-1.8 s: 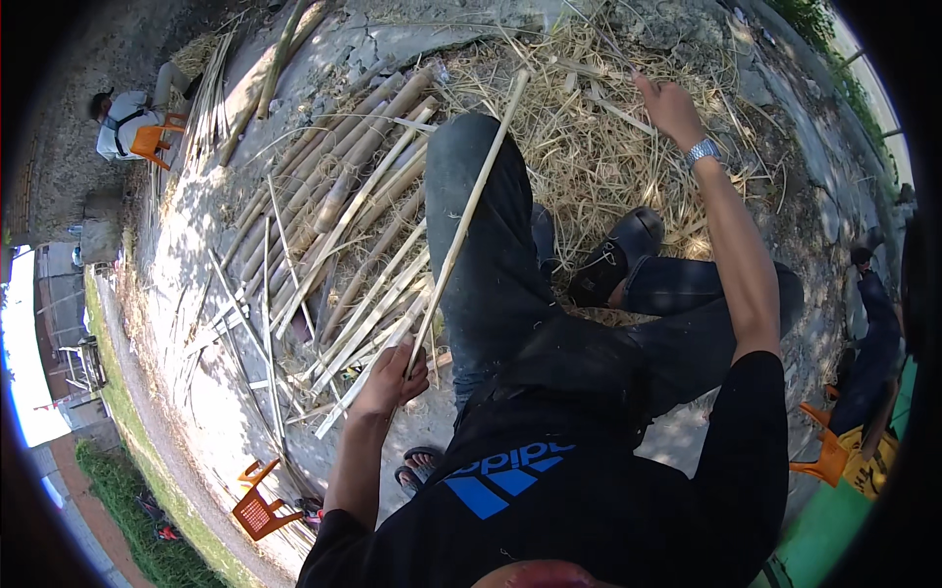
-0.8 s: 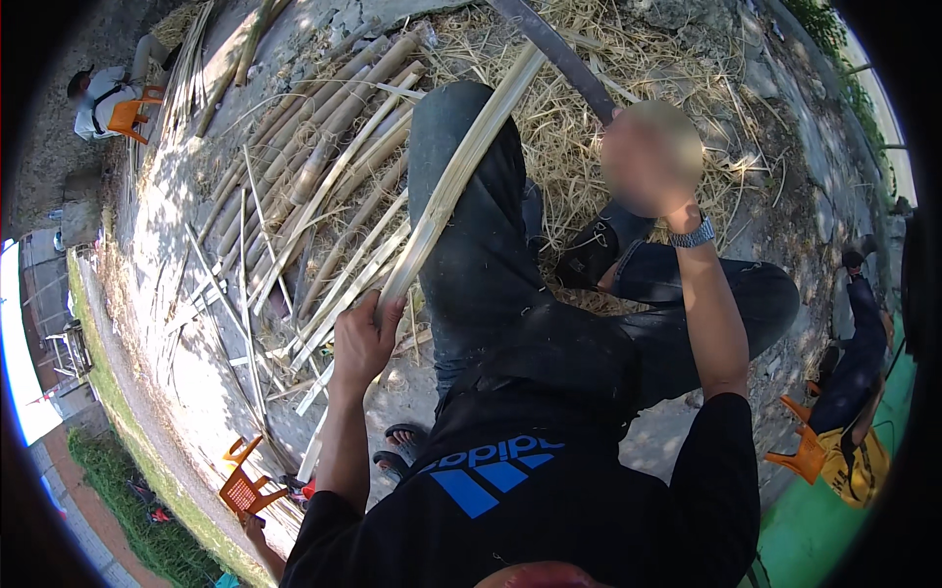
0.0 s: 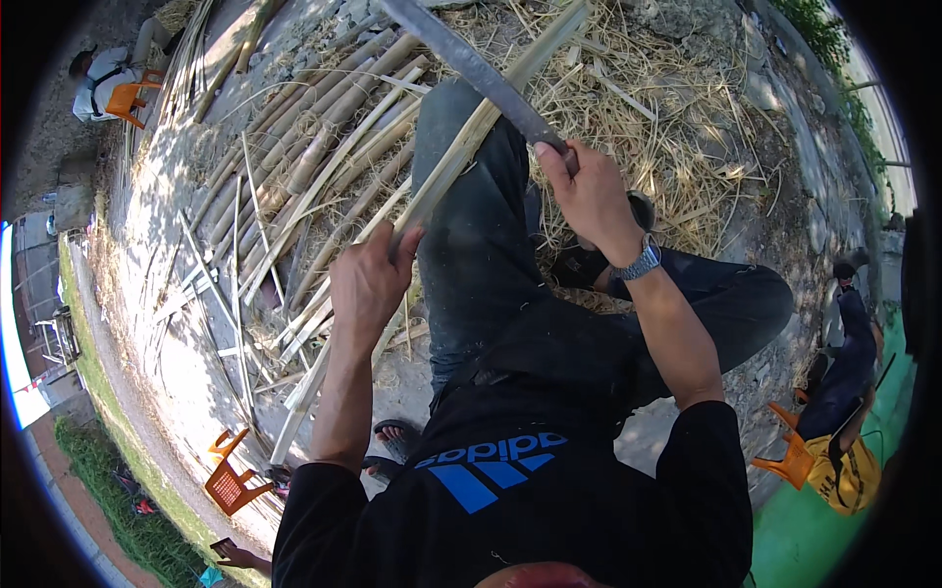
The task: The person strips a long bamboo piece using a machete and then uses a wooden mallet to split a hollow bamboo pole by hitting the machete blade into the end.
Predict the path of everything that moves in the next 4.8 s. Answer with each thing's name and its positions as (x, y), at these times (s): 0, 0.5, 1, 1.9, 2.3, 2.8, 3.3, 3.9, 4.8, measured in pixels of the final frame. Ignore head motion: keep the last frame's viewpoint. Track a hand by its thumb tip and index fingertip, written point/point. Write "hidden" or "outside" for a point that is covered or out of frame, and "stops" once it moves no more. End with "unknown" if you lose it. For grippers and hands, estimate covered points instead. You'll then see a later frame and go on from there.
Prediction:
machete: (483, 76) (437, 134) (442, 107) (458, 102) (534, 61) (612, 58) (489, 166) (487, 271) (460, 380)
long flat bamboo strip: (434, 188) (443, 174) (442, 182) (450, 218) (474, 195) (491, 184) (510, 130) (541, 228) (560, 238)
left hand: (421, 227)/(387, 247) (430, 213)/(402, 244) (425, 247)/(397, 243) (363, 283)/(354, 271) (396, 284)/(379, 292) (404, 294)/(393, 307) (425, 280)/(411, 293) (464, 339)/(459, 342) (488, 372)/(493, 381)
right hand: (539, 145)/(563, 172) (517, 186)/(544, 199) (514, 167)/(542, 185) (525, 170)/(546, 183) (567, 161)/(578, 180) (631, 140)/(636, 164) (605, 272)/(625, 255) (603, 357)/(630, 340) (554, 402)/(587, 376)

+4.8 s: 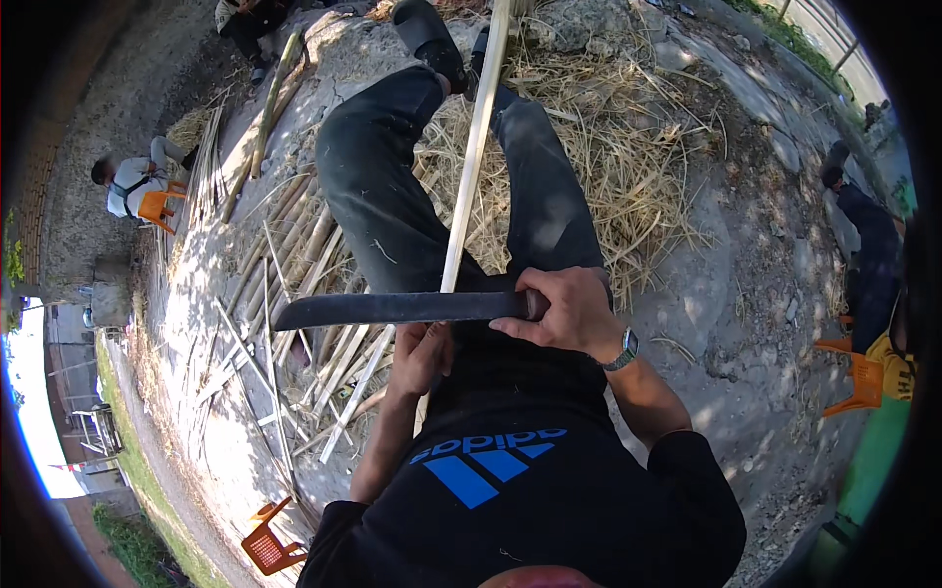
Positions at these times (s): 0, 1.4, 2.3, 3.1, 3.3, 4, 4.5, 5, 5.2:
machete: (412, 307) (470, 185) (456, 143) (418, 225) (487, 80) (509, 77) (492, 82) (466, 88) (587, 52)
long flat bamboo strip: (467, 191) (481, 203) (476, 202) (477, 182) (484, 174) (465, 189) (458, 199) (459, 188) (467, 174)
left hand: (443, 310)/(457, 329) (449, 250)/(449, 277) (443, 253)/(443, 285) (434, 258)/(434, 286) (434, 260)/(427, 287) (405, 303)/(401, 329) (399, 295)/(397, 324) stops
right hand: (502, 321)/(529, 294) (524, 211)/(530, 196) (496, 194)/(525, 198) (480, 222)/(508, 216) (517, 120)/(541, 133) (514, 110)/(538, 126) (500, 110)/(527, 122) (518, 113)/(541, 115) (587, 65)/(598, 90)

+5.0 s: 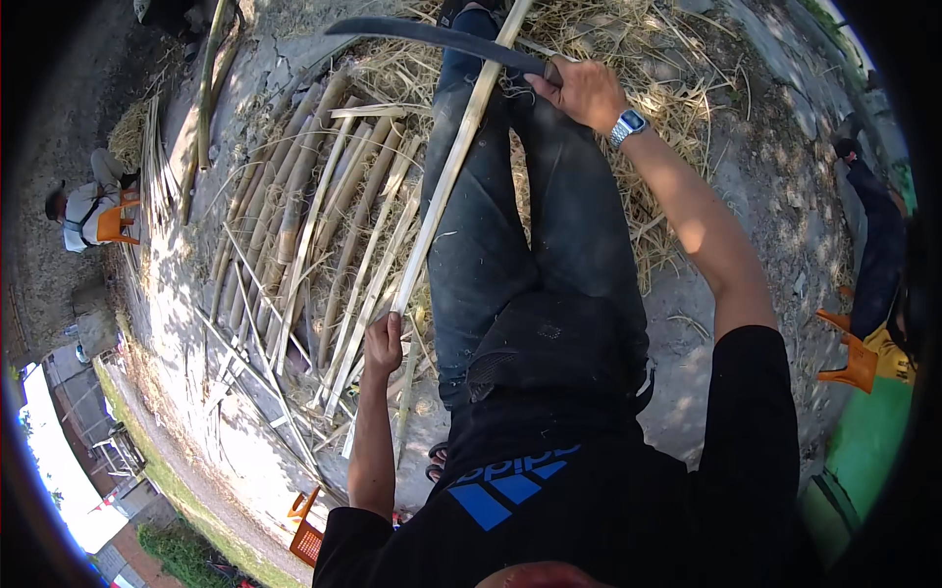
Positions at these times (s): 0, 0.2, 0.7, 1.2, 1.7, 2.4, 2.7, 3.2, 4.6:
machete: (456, 41) outside (601, 90) (602, 62) (532, 50) (482, 76) (575, 25) (452, 145) (474, 153)
long flat bamboo strip: (453, 165) (460, 145) (462, 138) (482, 154) (471, 162) (466, 161) (466, 167) (469, 173) (455, 247)
left hand: (394, 309)/(396, 329) (399, 308)/(401, 327) (410, 295)/(408, 315) (414, 309)/(414, 337) (392, 280)/(384, 310) (407, 283)/(391, 304) (395, 285)/(375, 305) (381, 285)/(363, 291) (430, 290)/(433, 315)
right hand: (533, 76)/(561, 76) (616, 11)/(625, 41) (614, 119)/(611, 151) (610, 138)/(615, 153) (591, 99)/(593, 128) (545, 118)/(564, 147) (598, 51)/(612, 83) (523, 168)/(551, 182) (543, 184)/(580, 182)

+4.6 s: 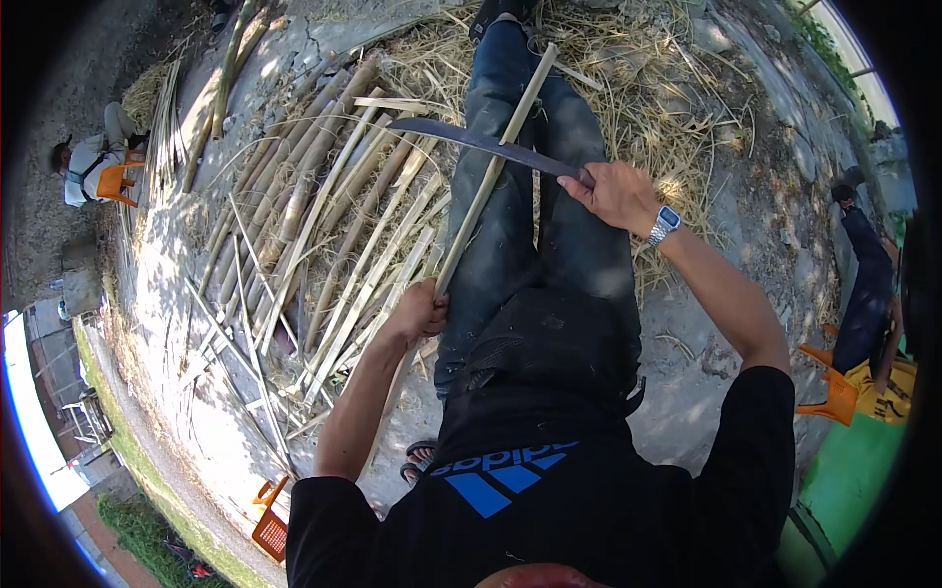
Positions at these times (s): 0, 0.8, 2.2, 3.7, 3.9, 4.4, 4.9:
machete: (497, 147) (480, 175) (628, 18) (473, 144) (490, 122) (537, 95) (536, 106)
long flat bamboo strip: (462, 238) (452, 247) (451, 228) (463, 234) (467, 210) (450, 207) (475, 174)
left hand: (432, 278)/(433, 302) (433, 288)/(431, 311) (429, 296)/(434, 310) (436, 293)/(444, 313) (434, 303)/(428, 310) (366, 329)/(351, 335) (397, 269)/(381, 278)
right hand: (560, 184)/(593, 188) (562, 186)/(595, 187) (656, 72)/(657, 113) (541, 184)/(572, 197) (550, 176)/(584, 193) (595, 137)/(604, 162) (583, 152)/(599, 176)

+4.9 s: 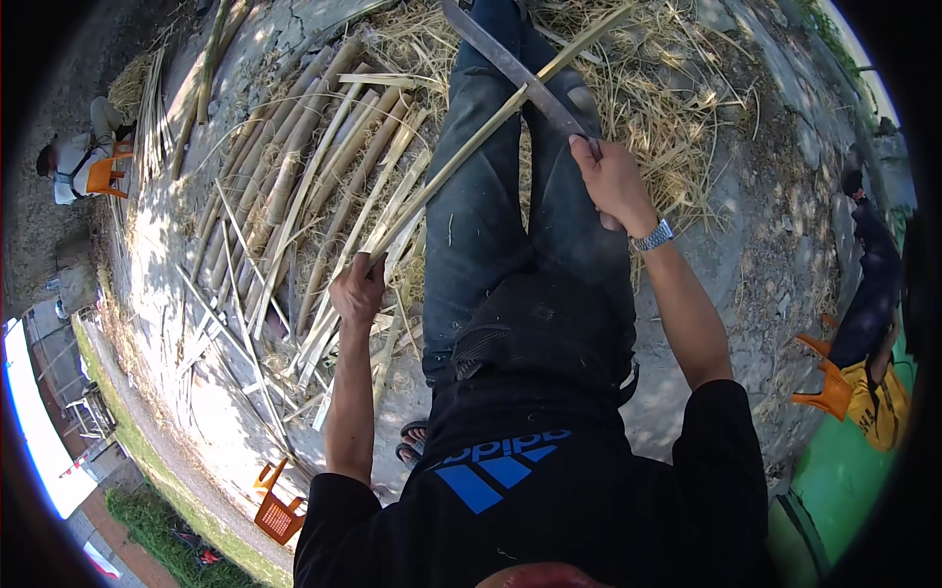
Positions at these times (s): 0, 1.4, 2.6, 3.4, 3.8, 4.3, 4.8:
machete: (527, 82) (495, 106) (584, 40) (588, 43) (449, 160) (559, 41) (446, 120)
long flat bamboo strip: (464, 153) (468, 151) (470, 149) (478, 144) (454, 164) (463, 166) (449, 170)
left hand: (384, 253)/(368, 263) (409, 236)/(389, 243) (418, 237)/(402, 242) (423, 226)/(407, 232) (411, 264)/(390, 258) (373, 296)/(367, 289) (396, 282)/(386, 289)
right hand: (577, 131)/(595, 156) (569, 141)/(589, 164) (599, 89)/(609, 125) (598, 93)/(611, 133) (512, 190)/(538, 211) (603, 93)/(613, 131) (526, 146)/(549, 164)

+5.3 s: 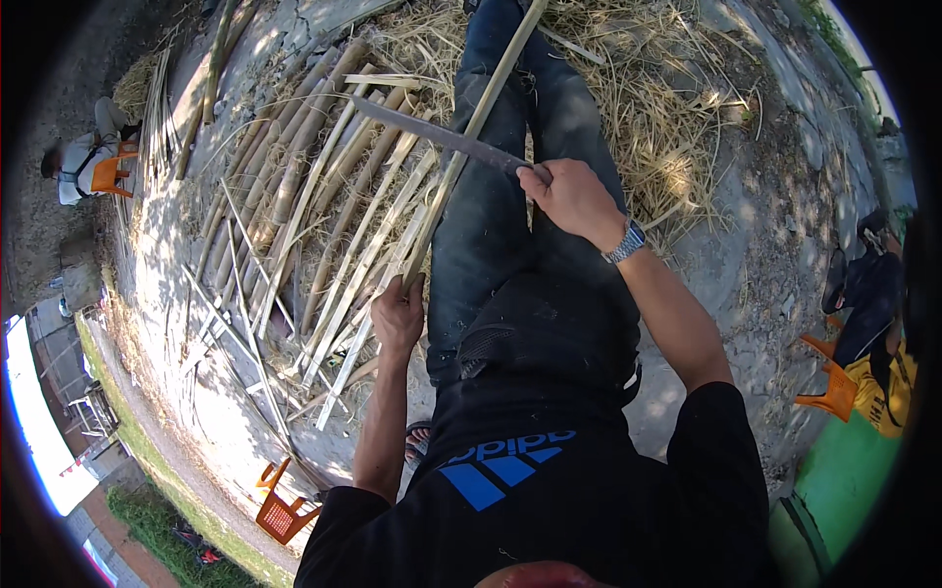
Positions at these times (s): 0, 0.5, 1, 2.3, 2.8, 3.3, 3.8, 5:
machete: (453, 141) (554, 42) (501, 60) (485, 102) (606, 57) (600, 55) (626, 70) (458, 195)
long flat bamboo strip: (456, 166) (455, 136) (486, 128) (492, 157) (488, 159) (511, 167) (524, 164) (458, 179)
left hand: (419, 273)/(407, 291) (413, 258)/(402, 275) (404, 279)/(395, 270) (384, 337)/(368, 357) (399, 329)/(394, 354) (378, 317)/(361, 313) (374, 301)/(361, 301) (396, 304)/(384, 298)
right hand: (522, 169)/(544, 188) (583, 118)/(601, 116) (604, 125)/(609, 106) (596, 165)/(599, 148) (642, 135)/(654, 148) (643, 106)/(645, 119) (636, 121)/(651, 133) (518, 209)/(518, 201)

